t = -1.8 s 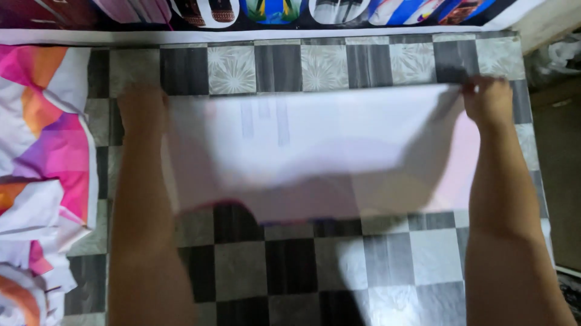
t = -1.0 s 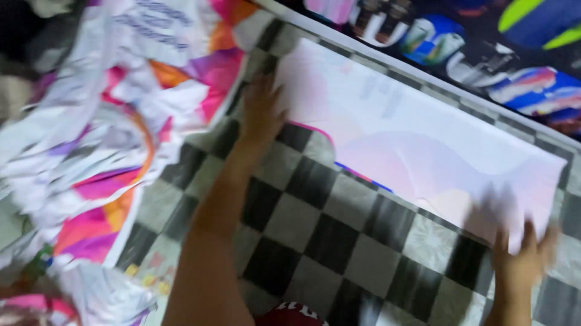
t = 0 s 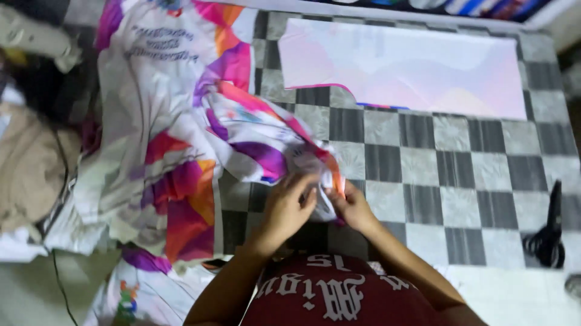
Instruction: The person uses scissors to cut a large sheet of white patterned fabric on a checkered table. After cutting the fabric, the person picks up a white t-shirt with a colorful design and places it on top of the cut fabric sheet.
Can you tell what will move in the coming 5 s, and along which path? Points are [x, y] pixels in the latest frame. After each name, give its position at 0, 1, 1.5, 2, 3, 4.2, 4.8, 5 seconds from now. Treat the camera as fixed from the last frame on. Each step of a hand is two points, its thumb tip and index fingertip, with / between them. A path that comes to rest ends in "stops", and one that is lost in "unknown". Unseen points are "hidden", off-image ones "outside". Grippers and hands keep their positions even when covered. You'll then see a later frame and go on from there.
untrimmed white shirt fabric with colorful print: [268, 140] [425, 148] [424, 173] [387, 182] [387, 182] [403, 131] [402, 149] [403, 153]
left hand: [317, 192]/[324, 173] [261, 104]/[259, 84] [253, 209]/[257, 204] [250, 253]/[260, 250] [273, 162]/[269, 153] [267, 40]/[264, 35] [302, 87]/[300, 66] [286, 145]/[297, 129]

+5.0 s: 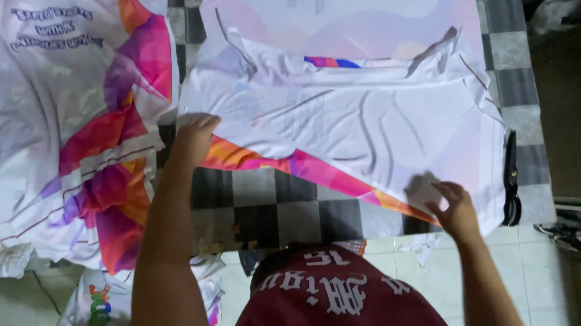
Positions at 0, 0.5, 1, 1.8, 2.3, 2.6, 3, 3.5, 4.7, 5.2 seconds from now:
untrimmed white shirt fabric with colorful print: [340, 127] [332, 126] [316, 165] [315, 165] [318, 150] [317, 149] [318, 155] [313, 150] [322, 140] [324, 147]
left hand: [209, 135]/[218, 114] [187, 178]/[186, 178] [117, 244]/[130, 240] [195, 95]/[202, 83] [205, 88]/[203, 79] [198, 115]/[199, 110] [184, 127]/[182, 125] [179, 113]/[178, 104] [198, 124]/[196, 102] [193, 121]/[191, 109]
right hand: [429, 200]/[434, 183] [445, 219]/[453, 213] [531, 239]/[528, 228] [435, 94]/[438, 83] [441, 87]/[436, 76] [441, 106]/[436, 100] [459, 124]/[457, 119] [455, 110]/[457, 108] [444, 121]/[444, 102] [459, 122]/[455, 105]

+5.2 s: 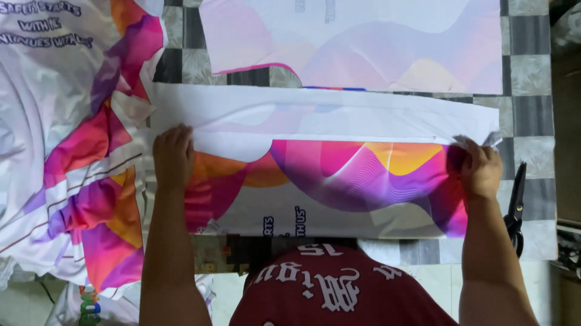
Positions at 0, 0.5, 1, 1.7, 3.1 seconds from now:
untrimmed white shirt fabric with colorful print: [327, 168] [329, 170] [325, 171] [320, 166] [330, 129]
left hand: [191, 140]/[189, 127] [183, 136]/[183, 130] [179, 135]/[180, 131] [170, 125]/[173, 119] [134, 104]/[137, 100]
right hand: [471, 157]/[469, 138] [491, 154]/[485, 148] [489, 161]/[486, 153] [490, 141]/[485, 139] [554, 136]/[553, 133]

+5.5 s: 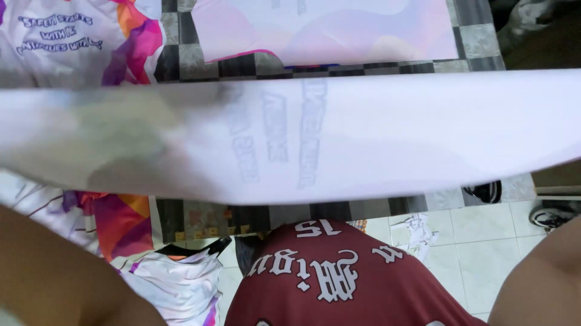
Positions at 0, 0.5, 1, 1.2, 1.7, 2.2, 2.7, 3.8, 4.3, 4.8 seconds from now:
untrimmed white shirt fabric with colorful print: hidden [313, 118] [309, 113] [308, 136] [312, 153] [313, 150] [310, 148] [297, 138] [301, 137] [299, 134]

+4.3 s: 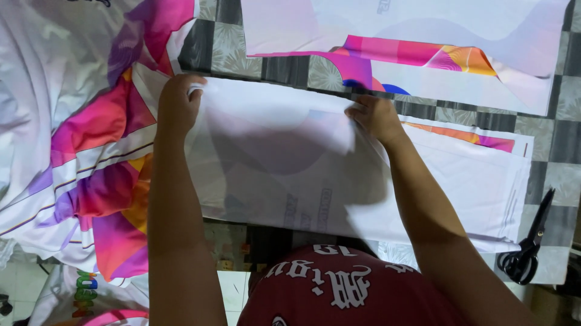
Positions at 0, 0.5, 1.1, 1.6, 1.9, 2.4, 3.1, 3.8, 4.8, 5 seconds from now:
untrimmed white shirt fabric with colorful print: [343, 163] [342, 160] [340, 159] [340, 158] [341, 158] [343, 164] [346, 169] [339, 178] [332, 175] [332, 174]
left hand: [199, 88]/[203, 78] [200, 79]/[200, 65] [198, 79]/[194, 68] [200, 80]/[196, 66] [198, 81]/[195, 65] [208, 112]/[207, 101] [227, 177]/[203, 150] [180, 99]/[175, 87] [170, 82]/[170, 79] [167, 83]/[167, 80]
right hand: [348, 113]/[355, 107] [349, 109]/[357, 101] [351, 107]/[360, 102] [349, 106]/[362, 104] [349, 106]/[363, 106] [342, 116]/[351, 100] [330, 144]/[334, 117] [280, 199]/[276, 178] [253, 208]/[245, 190] [286, 173]/[286, 153]

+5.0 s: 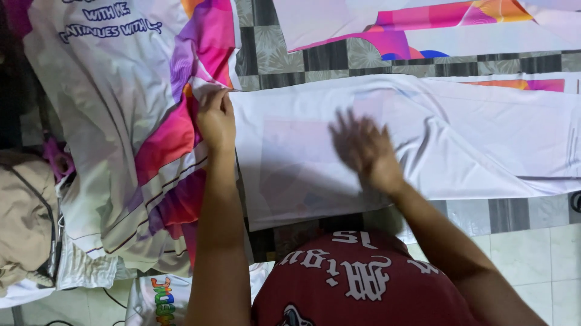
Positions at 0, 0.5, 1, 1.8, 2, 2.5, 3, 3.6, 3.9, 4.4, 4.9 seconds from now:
untrimmed white shirt fabric with colorful print: [395, 145] [395, 141] [392, 141] [392, 140] [392, 141] [391, 139] [394, 137] [395, 143] [398, 147] [415, 154] [427, 156]
left hand: [226, 92]/[227, 89] [228, 98]/[224, 92] [223, 95]/[224, 94] [226, 87]/[225, 88] [226, 87]/[225, 89] [224, 89]/[223, 89] [281, 138]/[267, 113] [284, 196]/[252, 169] [274, 210]/[240, 186] [291, 210]/[258, 188] [322, 179]/[303, 157]
right hand: [351, 152]/[349, 132] [379, 83]/[382, 72] [382, 78]/[385, 77] [381, 78]/[385, 75] [381, 77]/[385, 76] [379, 77]/[384, 75] [351, 117]/[355, 96] [338, 183]/[344, 146] [344, 192]/[352, 154] [393, 196]/[402, 166] [538, 166]/[560, 148]

